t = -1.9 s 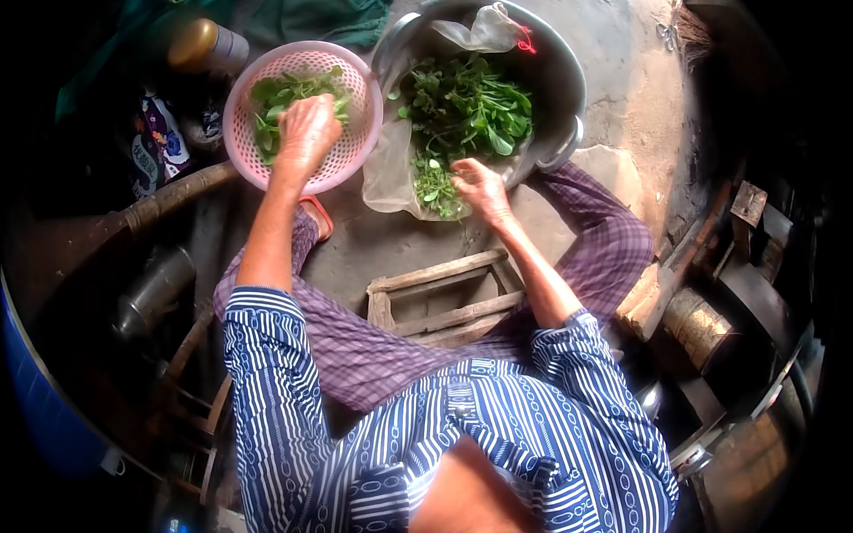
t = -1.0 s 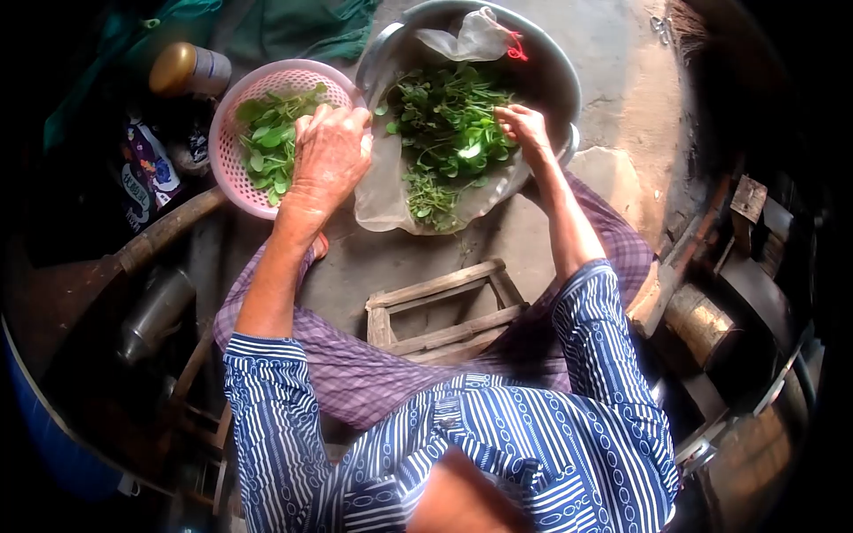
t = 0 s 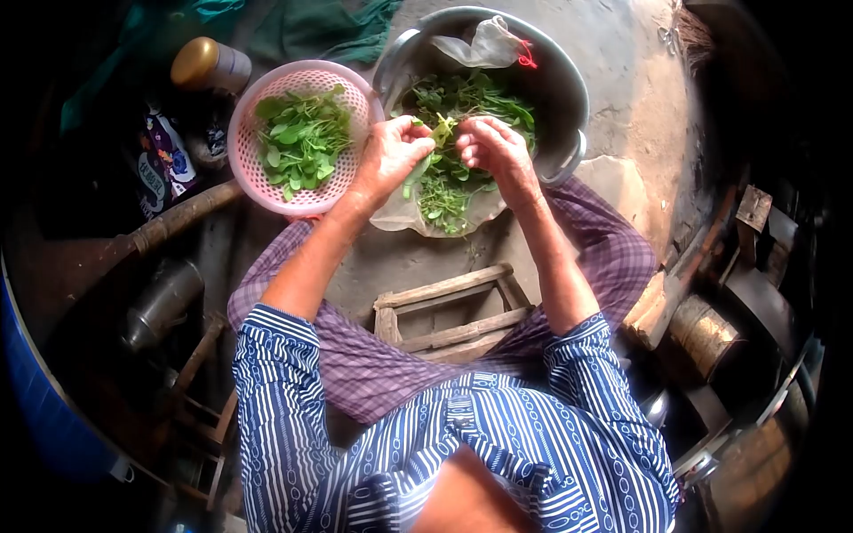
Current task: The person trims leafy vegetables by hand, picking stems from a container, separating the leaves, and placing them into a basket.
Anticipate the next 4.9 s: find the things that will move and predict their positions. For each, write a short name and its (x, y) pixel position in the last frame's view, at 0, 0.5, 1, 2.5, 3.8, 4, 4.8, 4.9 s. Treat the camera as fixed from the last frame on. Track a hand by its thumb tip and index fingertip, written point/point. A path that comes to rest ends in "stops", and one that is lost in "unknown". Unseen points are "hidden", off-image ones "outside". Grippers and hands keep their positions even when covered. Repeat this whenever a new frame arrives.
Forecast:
leafy green sprig: (432, 144) (422, 146) (433, 147) (372, 106) (416, 156) (419, 146) (419, 124) (421, 125)
left hand: (430, 142)/(429, 139) (429, 135)/(430, 135) (439, 149)/(441, 154) (396, 117)/(397, 112) (410, 166)/(402, 160) (414, 155)/(405, 149) (439, 134)/(443, 130) (441, 134)/(447, 130)
right hand: (474, 125)/(464, 123) (492, 128)/(488, 126) (465, 149)/(462, 137) (440, 125)/(436, 123) (464, 156)/(465, 156) (460, 138)/(461, 134) (483, 133)/(476, 129) (467, 130)/(462, 128)

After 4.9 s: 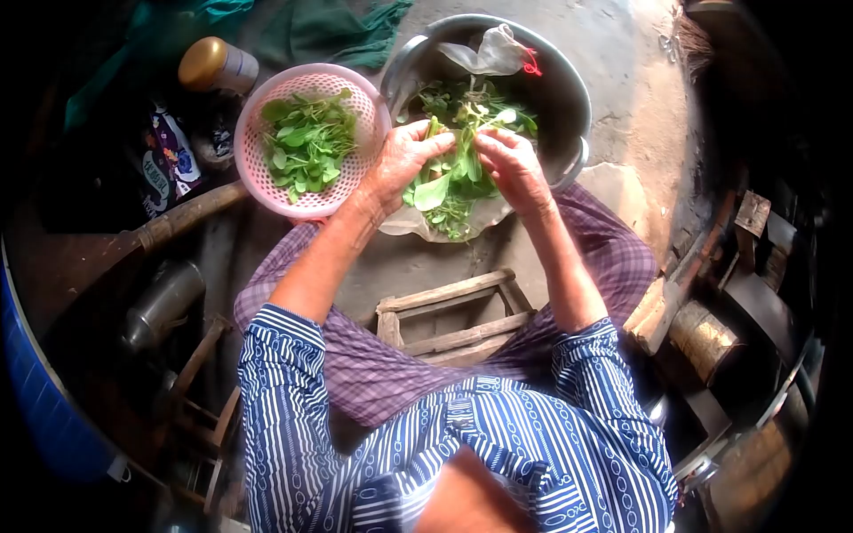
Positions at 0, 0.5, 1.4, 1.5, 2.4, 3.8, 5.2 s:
leafy green sprig: (460, 157) (439, 150) (446, 142) (449, 142) (448, 165) hidden hidden
leafy green sprig: hidden hidden hidden hidden hidden (474, 159) (474, 124)
left hand: (451, 138)/(457, 135) (447, 147)/(451, 141) (451, 155)/(450, 151) (441, 155)/(439, 141) (433, 168)/(437, 162) (329, 125)/(331, 119) (472, 150)/(468, 135)
right hand: (476, 135)/(471, 133) (459, 138)/(458, 137) (476, 145)/(477, 147) (477, 148)/(474, 145) (459, 170)/(458, 176) (469, 173)/(469, 170) (476, 131)/(468, 122)

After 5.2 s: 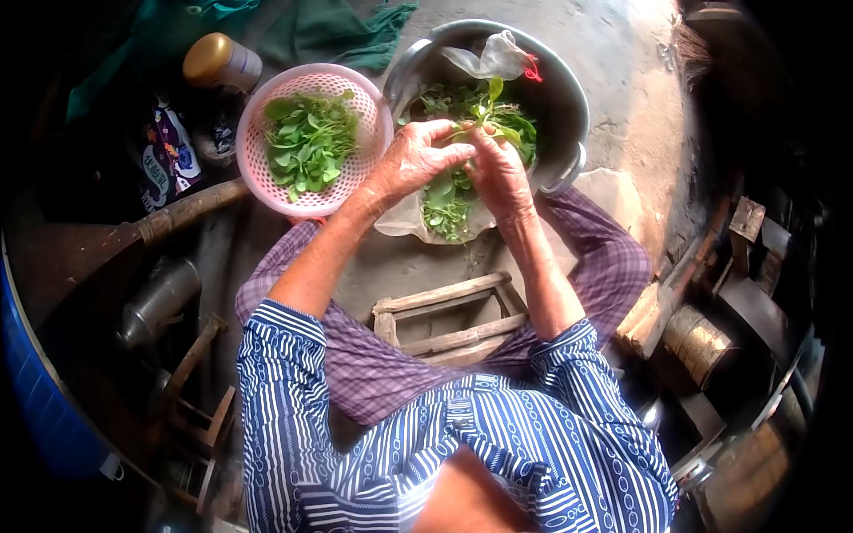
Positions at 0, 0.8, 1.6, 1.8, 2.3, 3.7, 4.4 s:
leafy green sprig: (477, 125) (448, 138) (447, 139) (445, 133) (443, 139) (453, 142) (446, 149)
left hand: (475, 151)/(471, 136) (440, 145)/(432, 138) (446, 152)/(439, 149) (453, 149)/(444, 162) (435, 145)/(429, 158) (445, 153)/(447, 144) (445, 164)/(449, 156)
right hand: (478, 132)/(471, 124) (469, 148)/(474, 143) (460, 155)/(463, 147) (465, 154)/(466, 144) (472, 160)/(466, 155) (466, 155)/(465, 154) (469, 163)/(461, 165)

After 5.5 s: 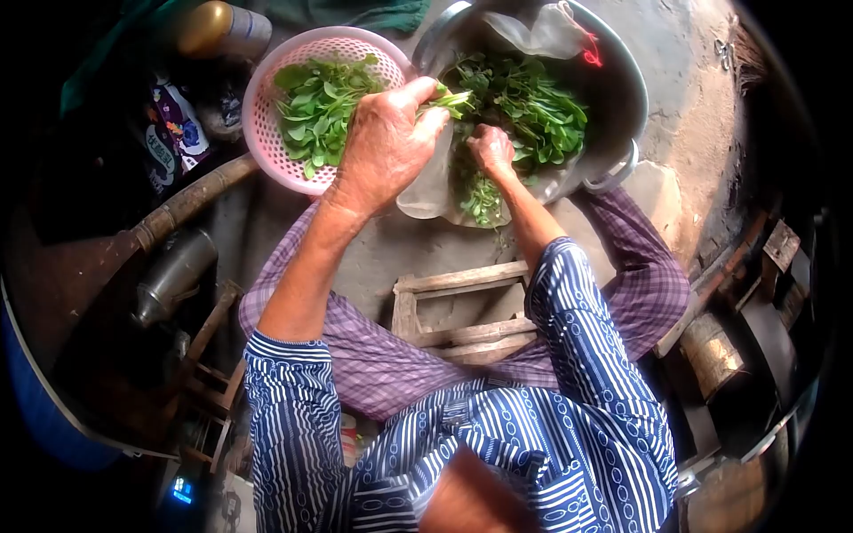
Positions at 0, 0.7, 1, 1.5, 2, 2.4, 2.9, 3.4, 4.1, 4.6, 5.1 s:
leafy green sprig: (448, 100) (471, 127) (482, 149) (483, 154) (372, 110) hidden hidden hidden hidden hidden hidden
small leafy green sprig: hidden (507, 182) (510, 168) (490, 178) hidden hidden hidden hidden hidden hidden hidden
leafy green sprig: hidden hidden hidden hidden hidden hidden hidden (521, 144) (540, 123) (569, 120) (536, 160)
left hand: (439, 112)/(438, 98) (483, 151)/(479, 137) (497, 179)/(499, 165) (492, 173)/(493, 167) (375, 118)/(369, 105) (397, 121)/(387, 108) (415, 127)/(408, 117) (432, 130)/(428, 115) (434, 138)/(432, 127) (440, 138)/(434, 129) (532, 173)/(543, 146)
right hand: (470, 139)/(475, 136) (525, 175)/(523, 161) (511, 164)/(510, 147) (500, 169)/(500, 165) (475, 205)/(484, 191) (498, 157)/(499, 143) (487, 145)/(502, 141) (536, 144)/(542, 142) (577, 103)/(582, 101) (634, 100)/(632, 97) (562, 137)/(550, 123)

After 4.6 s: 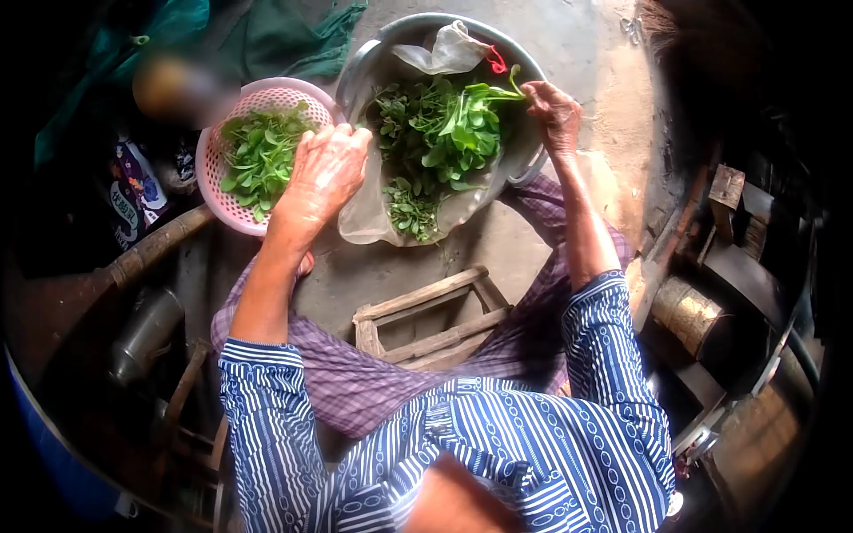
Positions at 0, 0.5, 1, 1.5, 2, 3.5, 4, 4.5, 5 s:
leafy green sprig: (473, 120) (439, 152) (408, 188) (415, 205) (391, 154) (418, 189) (404, 160) (406, 136) (406, 130)
leafy green sprig: hidden hidden hidden hidden hidden hidden (461, 127) (486, 131) (485, 128)
left hand: (360, 154)/(354, 147) (436, 161)/(440, 137) (415, 153)/(426, 156) (424, 191)/(425, 196) (390, 156)/(385, 150) (421, 202)/(410, 201) (410, 165)/(401, 166) (417, 151)/(416, 152) (427, 147)/(431, 136)
right hand: (526, 87)/(524, 85) (458, 128)/(448, 121) (434, 158)/(428, 141) (437, 185)/(434, 173) (453, 165)/(454, 152) (434, 204)/(435, 197) (462, 120)/(471, 123) (494, 133)/(494, 132) (491, 152)/(486, 141)

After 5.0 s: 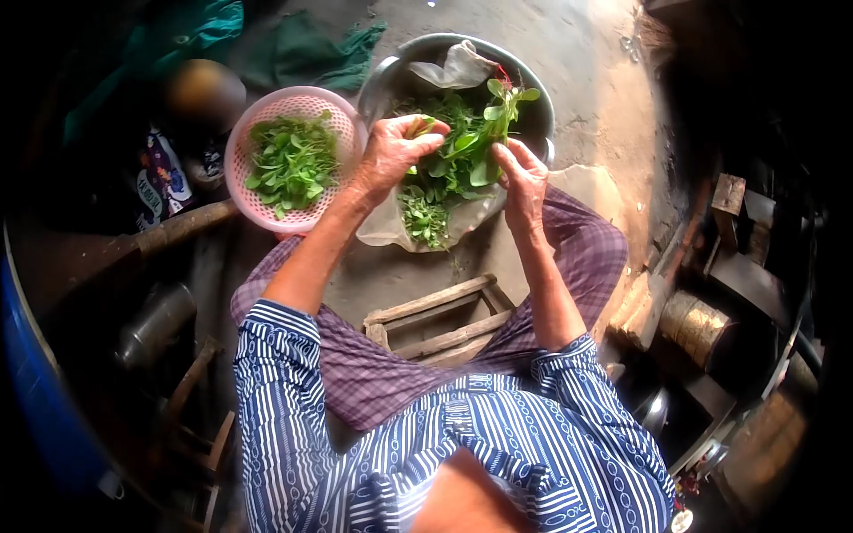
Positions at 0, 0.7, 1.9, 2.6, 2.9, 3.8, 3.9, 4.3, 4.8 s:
leafy green sprig: (490, 128) (397, 164) (412, 170) (407, 167) (413, 170) (415, 173) (416, 174) (412, 185) (416, 193)
left hand: (441, 140)/(445, 132) (401, 152)/(411, 154) (415, 166)/(420, 159) (411, 178)/(416, 175) (406, 187)/(402, 183) (418, 187)/(421, 184) (417, 193)/(419, 190) (414, 200)/(420, 195) (418, 207)/(429, 203)
right hand: (496, 147)/(492, 139) (411, 185)/(418, 182) (451, 169)/(447, 167) (447, 183)/(445, 189) (450, 181)/(449, 170) (456, 167)/(455, 169) (454, 166)/(453, 161) (439, 181)/(441, 172) (436, 195)/(435, 193)

